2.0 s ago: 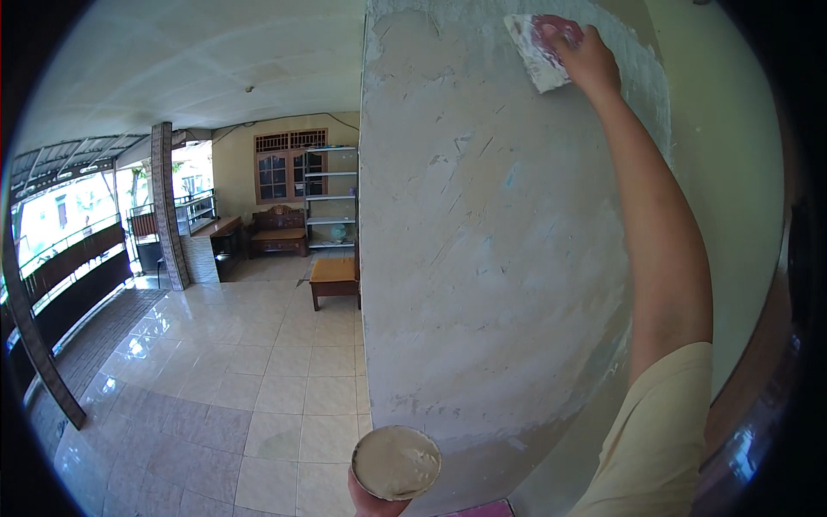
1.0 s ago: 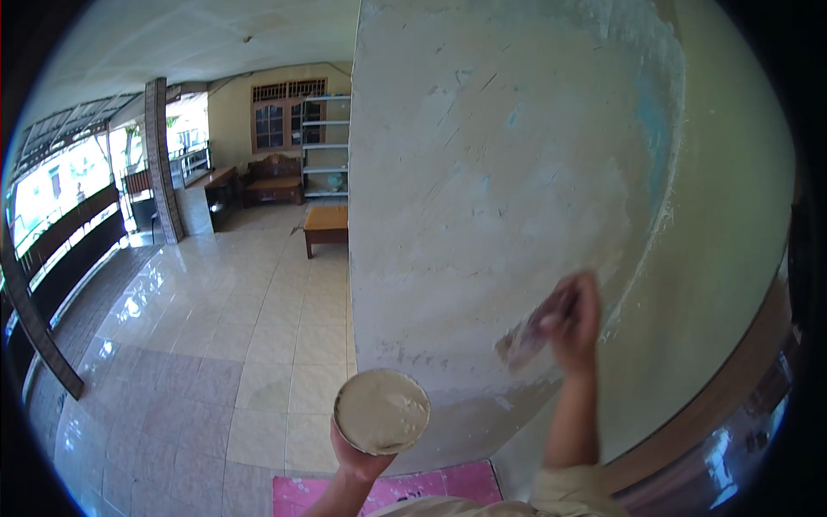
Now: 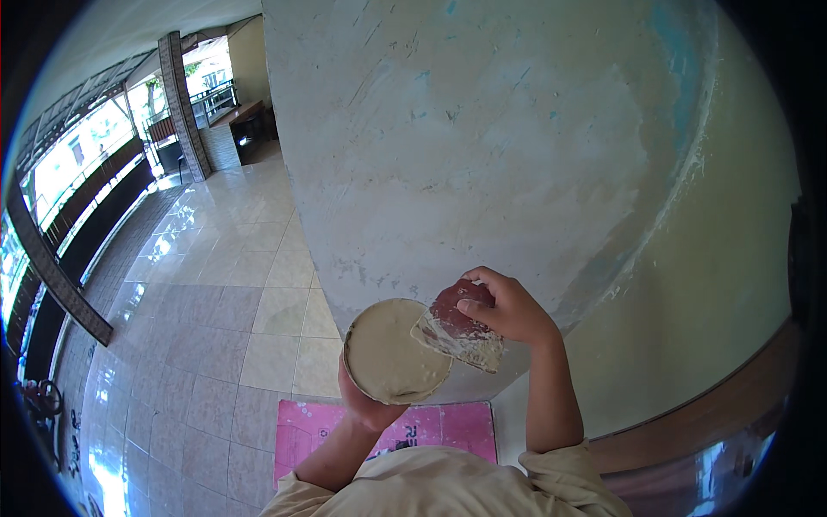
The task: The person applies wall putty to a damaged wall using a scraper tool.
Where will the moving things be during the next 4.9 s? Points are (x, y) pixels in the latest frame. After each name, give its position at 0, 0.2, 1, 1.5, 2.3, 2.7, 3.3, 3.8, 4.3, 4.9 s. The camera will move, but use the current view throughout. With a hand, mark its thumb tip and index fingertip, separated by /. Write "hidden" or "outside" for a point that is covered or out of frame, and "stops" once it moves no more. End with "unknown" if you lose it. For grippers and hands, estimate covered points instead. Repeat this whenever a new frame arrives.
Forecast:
red putty scraper: (460, 324) (464, 325) (479, 304) (461, 263) outside hidden hidden hidden hidden outside
round tub of putty: (397, 352) (402, 351) (378, 340) (332, 322) (319, 313) (310, 311) (304, 314) (308, 314) (308, 319) (332, 343)
left hand: (350, 338)/(392, 316) (356, 339)/(398, 317) (327, 336)/(364, 308) (287, 315)/(321, 289) (278, 307)/(305, 283) (270, 307)/(294, 281) (263, 310)/(290, 285) (266, 308)/(292, 284) (266, 313)/(293, 288) (284, 337)/(315, 313)
right hand: (459, 304)/(465, 285) (464, 306)/(464, 289) (474, 312)/(492, 273) (497, 262)/(505, 275) unknown

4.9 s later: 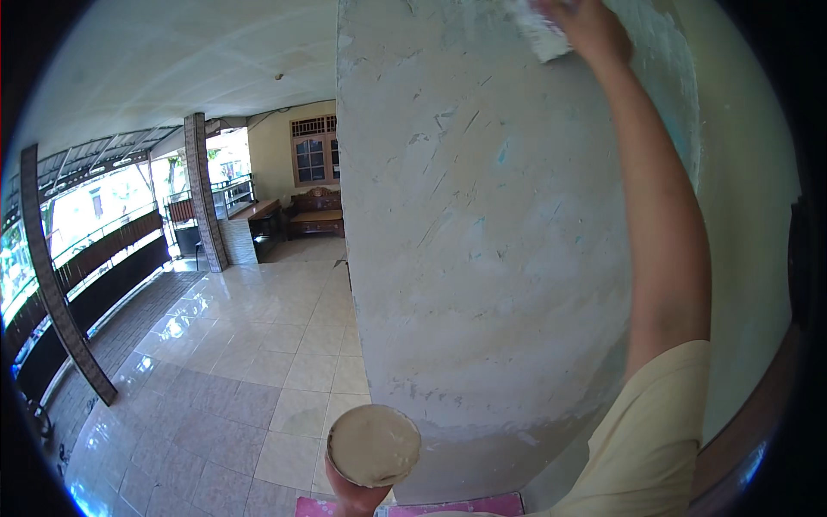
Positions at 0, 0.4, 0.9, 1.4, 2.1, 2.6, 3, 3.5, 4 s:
red putty scraper: (545, 26) (541, 363) (500, 415) (500, 412) (460, 417) (475, 431) (493, 422) (485, 422) (462, 421)
round tub of putty: (375, 446) (400, 450) (459, 438) (453, 437) (411, 435) (400, 440) stops
left hand: (327, 441)/(358, 419) (355, 447)/(386, 425) (421, 435)/(452, 413) (412, 433)/(445, 410) (371, 428)/(404, 407) (357, 432)/(390, 413) stops
right hand: outside (547, 339)/(556, 320) (497, 397)/(501, 383) (496, 396)/(497, 383) (457, 398)/(463, 382) (468, 413)/(475, 401) (488, 403)/(491, 395) (478, 406)/(480, 397) (462, 404)/(468, 392)

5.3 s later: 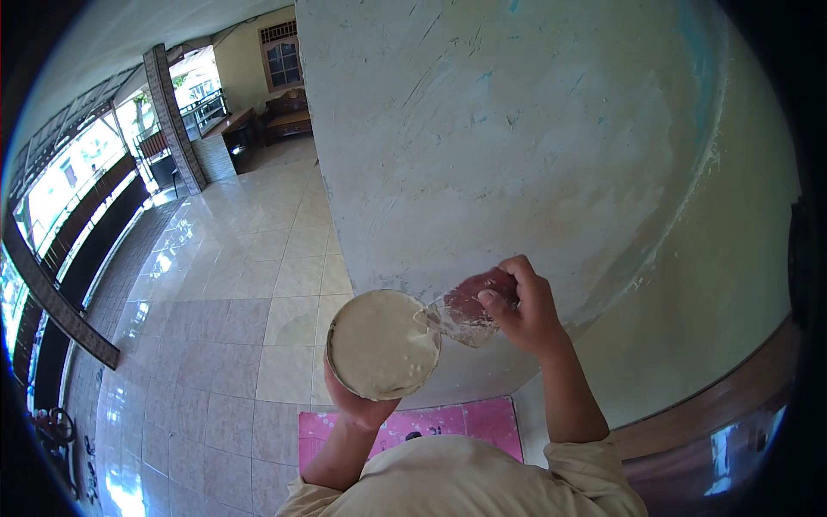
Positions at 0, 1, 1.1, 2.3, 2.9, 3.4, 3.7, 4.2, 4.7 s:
red putty scraper: (474, 306) (587, 93) (592, 67) outside hidden hidden hidden outside (676, 40)
round tub of putty: (384, 345) (378, 326) (378, 326) (384, 336) (395, 340) (391, 341) (398, 341) (410, 344) (412, 349)
left hand: (331, 339)/(367, 311) (332, 322)/(363, 295) (330, 323)/(362, 295) (332, 335)/(364, 310) (338, 331)/(374, 311) (336, 329)/(376, 314) (342, 327)/(386, 306) (355, 325)/(399, 305) (357, 334)/(399, 311)
right hand: (476, 296)/(493, 280) (587, 105)/(635, 80) (587, 73)/(638, 50) unknown

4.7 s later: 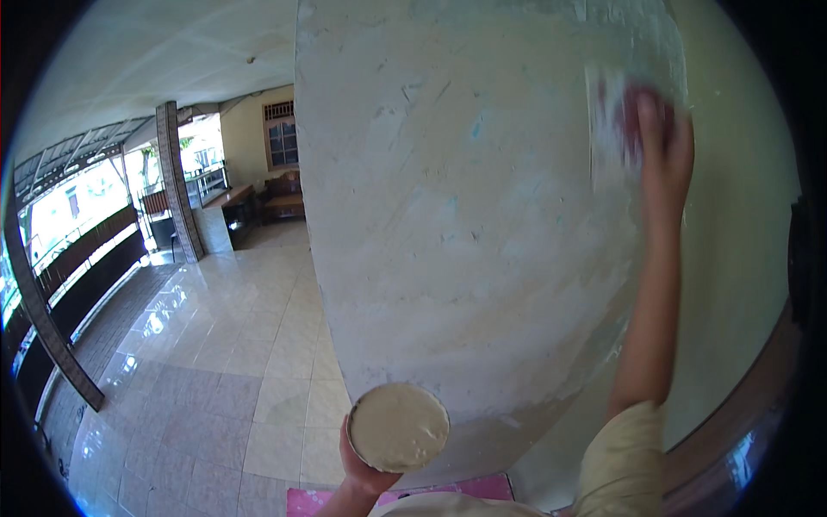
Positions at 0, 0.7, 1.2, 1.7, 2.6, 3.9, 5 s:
red putty scraper: (624, 127) (542, 380) (521, 405) (503, 417) (459, 384) (499, 381) (524, 27)
round tub of putty: (398, 428) (443, 416) (449, 408) (441, 417) (397, 426) (381, 423) (378, 414)
left hand: (348, 413)/(386, 395) (398, 411)/(431, 387) (406, 409)/(435, 382) (391, 416)/(427, 390) (349, 418)/(387, 396) (339, 414)/(372, 394) (334, 409)/(363, 388)
right hand: (641, 106)/(643, 102) (558, 380)/(551, 358) (540, 398)/(526, 376) (518, 398)/(507, 391) (470, 371)/(465, 365) (514, 402)/(515, 387) (537, 10)/outside

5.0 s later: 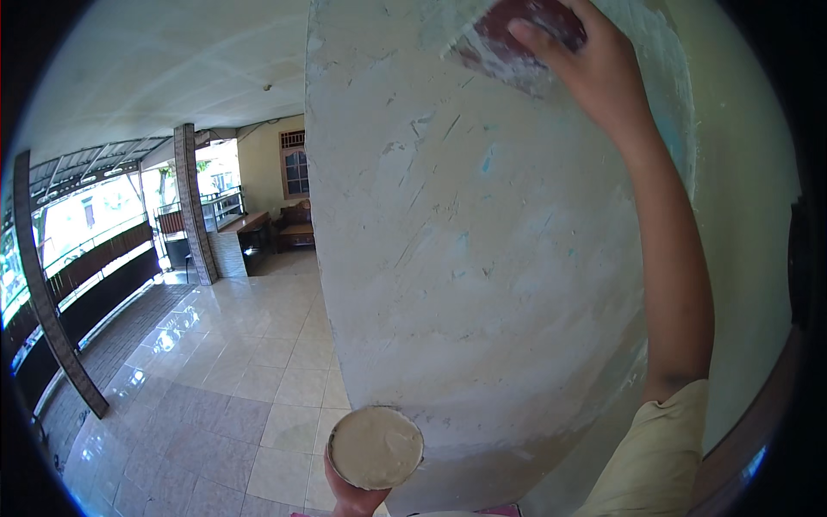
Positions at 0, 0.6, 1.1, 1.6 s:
red putty scraper: (516, 41) outside (551, 13) (486, 20)
left hand: (331, 440)/(362, 420) (329, 444)/(360, 427) (332, 448)/(365, 434) (335, 450)/(371, 437)
right hand: (525, 21)/(544, 10) outside outside outside

